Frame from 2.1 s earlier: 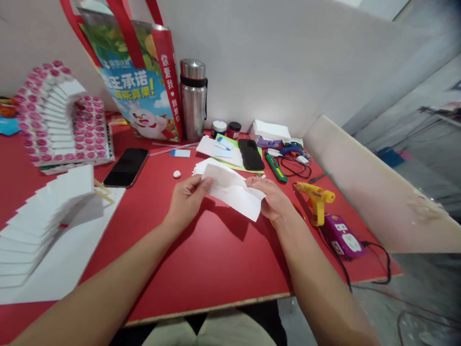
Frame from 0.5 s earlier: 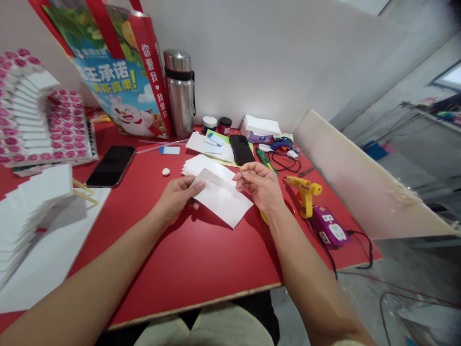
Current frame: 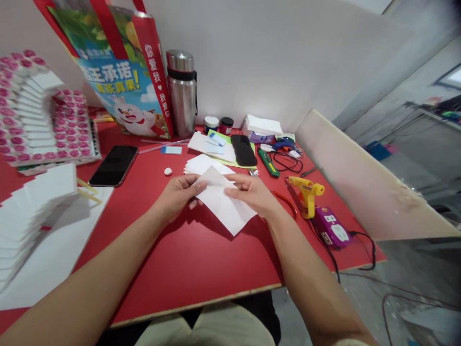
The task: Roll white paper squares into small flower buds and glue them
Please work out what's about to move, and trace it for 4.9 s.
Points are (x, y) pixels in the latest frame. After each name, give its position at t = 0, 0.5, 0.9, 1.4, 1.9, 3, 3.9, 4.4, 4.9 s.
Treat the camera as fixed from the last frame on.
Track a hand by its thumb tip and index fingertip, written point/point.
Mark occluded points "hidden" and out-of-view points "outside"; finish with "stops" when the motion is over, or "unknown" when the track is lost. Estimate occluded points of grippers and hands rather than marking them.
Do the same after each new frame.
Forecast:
white tissue paper sheet: (226, 200) (226, 198) (226, 200) (224, 192) (224, 194) (219, 198) (211, 199) (212, 191) (213, 189)
left hand: (208, 183)/(210, 185) (204, 179)/(206, 175) (209, 181)/(210, 183) (204, 180)/(206, 178) (208, 182)/(208, 182) (215, 187)/(212, 198) (215, 187)/(210, 190) (210, 188)/(209, 178) (215, 199)/(217, 182)
right hand: (223, 191)/(217, 178) (226, 183)/(219, 176) (223, 187)/(215, 184) (226, 184)/(221, 175) (220, 196)/(219, 181) (206, 212)/(204, 182) (213, 197)/(203, 186) (216, 201)/(205, 179) (224, 195)/(208, 193)

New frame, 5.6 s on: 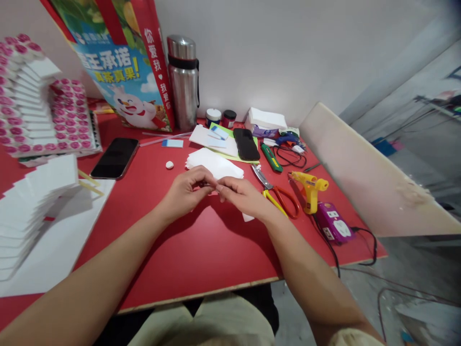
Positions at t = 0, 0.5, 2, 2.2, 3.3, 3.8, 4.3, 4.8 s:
white tissue paper sheet: (215, 188) (217, 187) (230, 195) (215, 187) (219, 185) (222, 189) (234, 202) (223, 200)
left hand: (217, 186)/(217, 189) (222, 183)/(214, 187) (210, 191)/(221, 196) (211, 178)/(213, 176) (208, 187)/(209, 189) (210, 185)/(215, 172) (222, 185)/(229, 173) (214, 181)/(222, 178)
right hand: (216, 187)/(215, 196) (219, 189)/(219, 196) (220, 190)/(222, 195) (220, 188)/(218, 194) (221, 180)/(225, 191) (219, 178)/(217, 189) (223, 178)/(223, 187) (219, 172)/(217, 183)

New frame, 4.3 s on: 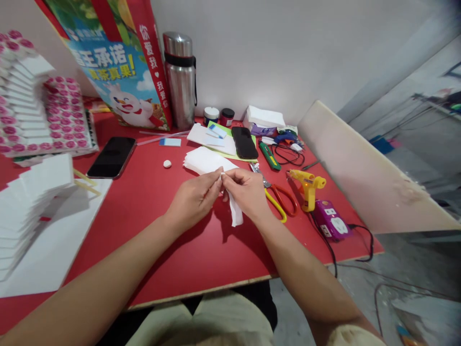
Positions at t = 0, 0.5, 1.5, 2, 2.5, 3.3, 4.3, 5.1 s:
white tissue paper sheet: (232, 200) (221, 198) (217, 184) (227, 190) (215, 180) (217, 179) (226, 196) (215, 181)
left hand: (220, 183)/(226, 171) (212, 179)/(219, 176) (209, 178)/(212, 185) (211, 178)/(217, 182) (213, 182)/(216, 189) (214, 178)/(220, 176) stops

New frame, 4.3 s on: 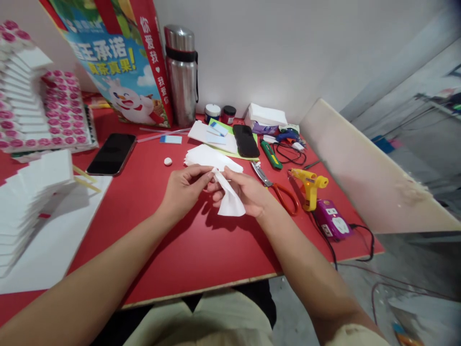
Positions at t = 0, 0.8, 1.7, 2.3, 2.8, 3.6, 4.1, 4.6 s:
white tissue paper sheet: (228, 194) (216, 179) (217, 178) stops
right hand: (219, 166)/(215, 178) (217, 171)/(218, 180) (218, 174)/(221, 182) (216, 174)/(220, 179) (217, 172)/(222, 179) (215, 174)/(221, 176) (217, 175)/(217, 178) (218, 177)/(221, 182)

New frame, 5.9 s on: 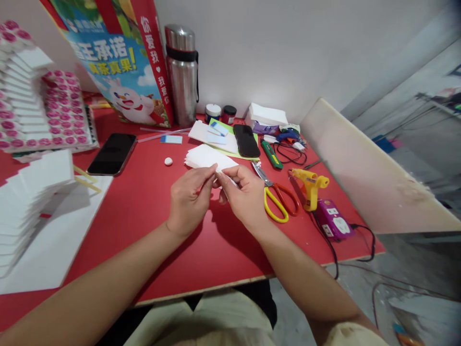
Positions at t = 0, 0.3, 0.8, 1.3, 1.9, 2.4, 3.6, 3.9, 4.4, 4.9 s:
white tissue paper sheet: (218, 172) (221, 177) (227, 181) (224, 175) (224, 175) (227, 180) (219, 174) stops
right hand: (217, 172)/(219, 178) (219, 176)/(224, 182) (225, 165)/(223, 176) (218, 175)/(219, 183) (222, 175)/(220, 183) (229, 158)/(217, 178) (219, 175)/(222, 182) stops

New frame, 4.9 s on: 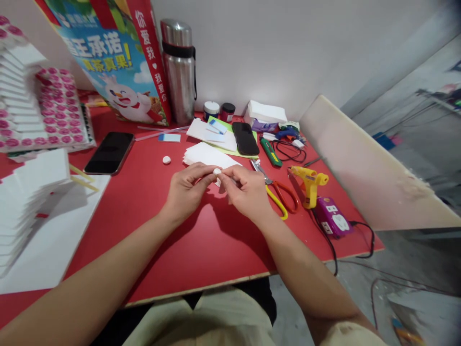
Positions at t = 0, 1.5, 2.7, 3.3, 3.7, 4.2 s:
left hand: (218, 174)/(224, 172) (220, 176)/(225, 171) (216, 172)/(221, 168) (216, 170)/(218, 167) (216, 174)/(222, 160) (218, 175)/(221, 165)
right hand: (217, 173)/(220, 183) (219, 175)/(220, 183) (224, 166)/(218, 176) (221, 175)/(220, 187) (221, 171)/(220, 190) (222, 177)/(218, 187)

